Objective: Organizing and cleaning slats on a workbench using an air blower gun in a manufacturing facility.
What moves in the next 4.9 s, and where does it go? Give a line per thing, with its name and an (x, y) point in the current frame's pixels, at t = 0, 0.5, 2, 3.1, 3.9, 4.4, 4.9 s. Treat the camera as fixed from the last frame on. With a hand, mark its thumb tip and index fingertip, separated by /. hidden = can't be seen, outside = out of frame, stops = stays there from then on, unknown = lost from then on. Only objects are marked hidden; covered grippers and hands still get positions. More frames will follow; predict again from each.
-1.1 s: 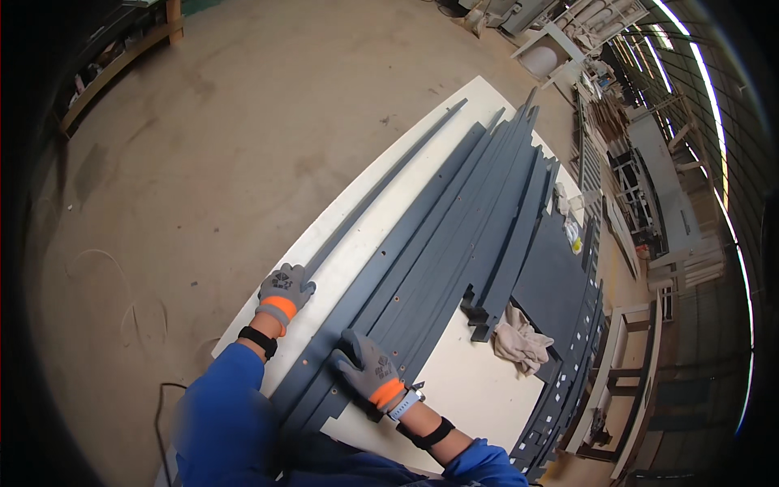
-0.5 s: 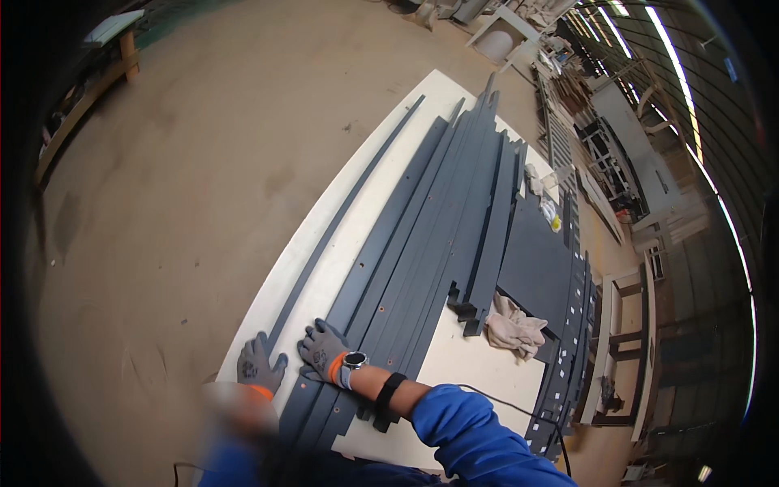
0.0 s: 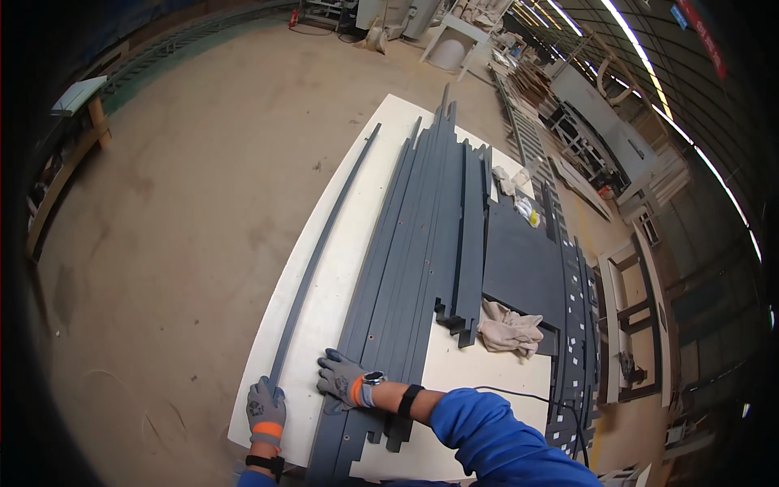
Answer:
long narrow dark gray slat: (316, 251) (351, 273) (319, 376) (325, 369) (347, 297) (355, 289) (345, 310)
left hand: (278, 395)/(265, 381) (324, 408)/(308, 389) outside outside outside (325, 476)/(291, 445) (328, 478)/(282, 446)
right hand: (331, 399)/(325, 384) (361, 381)/(361, 370) (414, 459)/(410, 449) (313, 479)/(298, 450) (318, 412)/(313, 383) (322, 470)/(319, 444) (324, 477)/(319, 449)

